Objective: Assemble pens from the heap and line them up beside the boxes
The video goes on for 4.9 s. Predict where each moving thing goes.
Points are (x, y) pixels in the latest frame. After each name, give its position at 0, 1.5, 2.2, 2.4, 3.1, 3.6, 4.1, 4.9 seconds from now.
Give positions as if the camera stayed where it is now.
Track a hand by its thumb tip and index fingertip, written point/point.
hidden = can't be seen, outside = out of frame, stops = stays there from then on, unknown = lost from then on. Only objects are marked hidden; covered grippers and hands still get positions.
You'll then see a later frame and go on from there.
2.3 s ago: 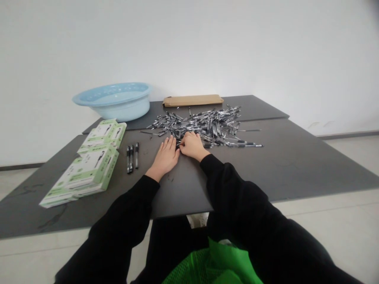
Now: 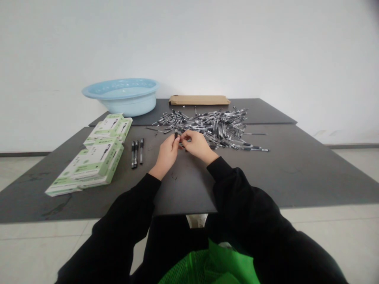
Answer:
clear pen barrel with black grip: (176, 138) (180, 142) (184, 144) (184, 144) (183, 142) (185, 145) (189, 148) (190, 150)
thin black ink refill: hidden (194, 125) (206, 115) (206, 116) (186, 133) hidden hidden hidden
left hand: (178, 139)/(181, 140) (183, 143)/(186, 144) (187, 146)/(190, 148) (187, 146)/(189, 149) (186, 144)/(188, 149) (189, 147)/(192, 149) (192, 150)/(193, 153) (193, 153)/(195, 155)
right hand: (184, 140)/(181, 142) (195, 124)/(190, 123) (206, 110)/(207, 112) (207, 110)/(206, 112) (186, 128)/(183, 127) (216, 142)/(211, 142) (210, 153)/(209, 152) (207, 138)/(207, 139)

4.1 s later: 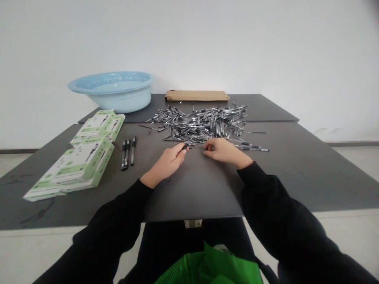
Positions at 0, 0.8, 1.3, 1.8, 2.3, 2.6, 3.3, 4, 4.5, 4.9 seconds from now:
clear pen barrel with black grip: (184, 148) (185, 150) (186, 151) (186, 151) (184, 154) (185, 152) (196, 144) (193, 146) (190, 149) (189, 148)
left hand: (186, 150)/(188, 153) (188, 154)/(191, 155) (188, 154)/(191, 156) (189, 154)/(192, 156) (187, 147)/(192, 152) (190, 149)/(190, 146) (198, 142)/(199, 148) (195, 140)/(196, 145) (195, 141)/(196, 144) (195, 143)/(194, 144)
right hand: (207, 153)/(205, 151) (203, 138)/(203, 139) (198, 141)/(198, 141) (195, 145)/(195, 145) (194, 143)/(196, 144) (195, 140)/(196, 141) (205, 128)/(205, 132) (202, 132)/(202, 135) stops

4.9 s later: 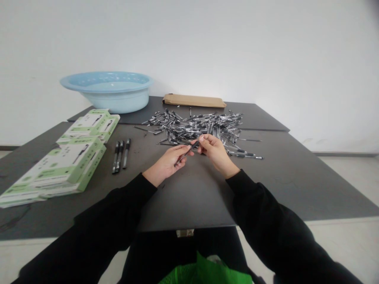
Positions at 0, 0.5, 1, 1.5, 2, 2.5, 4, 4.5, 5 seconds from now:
left hand: (192, 148)/(191, 149) (192, 148)/(191, 151) (191, 148)/(191, 150) (193, 148)/(193, 155) stops

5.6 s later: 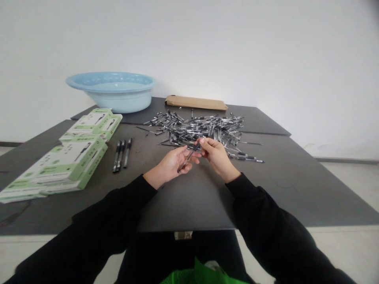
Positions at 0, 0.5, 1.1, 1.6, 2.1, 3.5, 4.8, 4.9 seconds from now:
clear pen barrel with black grip: (188, 158) (190, 152) (190, 152) (171, 150) (175, 149) (182, 151) (184, 149) (185, 147)
black pen cap: hidden hidden hidden hidden hidden (208, 135) (194, 141) (193, 141)
left hand: (191, 146)/(199, 156) (197, 151)/(197, 156) (194, 151)/(195, 155) (178, 140)/(180, 143) (181, 142)/(183, 147) (188, 150)/(190, 155) (189, 150)/(186, 158) (189, 148)/(186, 158)
right hand: (200, 139)/(197, 143) (201, 139)/(198, 143) (199, 139)/(196, 144) (193, 153)/(189, 150) (182, 158)/(182, 160) (207, 134)/(205, 133) (197, 137)/(195, 138) (195, 137)/(191, 139)

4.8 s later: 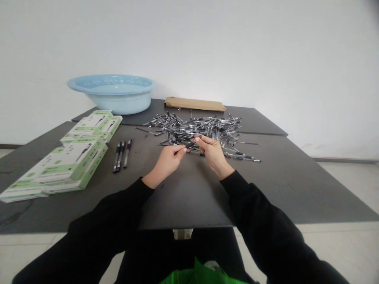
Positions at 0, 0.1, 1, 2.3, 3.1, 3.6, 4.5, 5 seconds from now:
clear pen barrel with black grip: (182, 149) (184, 147) (174, 165) (138, 152) (132, 153) (130, 156) stops
black pen cap: (192, 141) (191, 141) (176, 150) (139, 141) (136, 143) (132, 145) (130, 144) (129, 145)
left hand: (187, 150)/(185, 158) (188, 148)/(185, 158) (153, 139)/(158, 136) (122, 150)/(129, 148) (122, 150)/(128, 149) (122, 152)/(128, 150) (119, 157)/(124, 148) (122, 158)/(125, 152)
right hand: (195, 138)/(193, 138) (193, 137)/(190, 139) (174, 154)/(178, 162) (141, 144)/(141, 153) (136, 147)/(137, 147) (133, 148)/(133, 148) (139, 145)/(133, 144) (138, 147)/(132, 147)

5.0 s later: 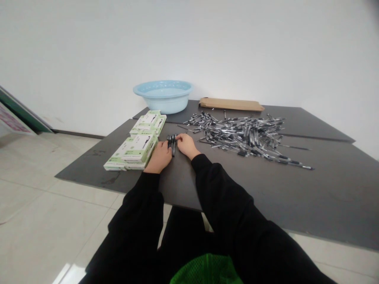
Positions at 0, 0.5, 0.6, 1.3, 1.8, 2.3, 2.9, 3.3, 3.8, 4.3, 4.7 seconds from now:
left hand: (169, 148)/(170, 144) (170, 148)/(171, 141) (170, 148)/(171, 141) (174, 149)/(173, 141) (164, 143)/(164, 135) (178, 143)/(180, 136) (209, 138)/(210, 132) (215, 138)/(215, 132) (210, 136)/(209, 131) (225, 139)/(225, 131) (230, 141)/(229, 133)
right hand: (180, 140)/(175, 140) (180, 141)/(175, 140) (180, 140)/(175, 140) (180, 141)/(175, 140) (180, 141)/(175, 140) (184, 137)/(178, 136) (227, 139)/(221, 138) (229, 142)/(223, 141) (242, 136)/(235, 135) (259, 137)/(252, 131) (295, 146)/(287, 142)

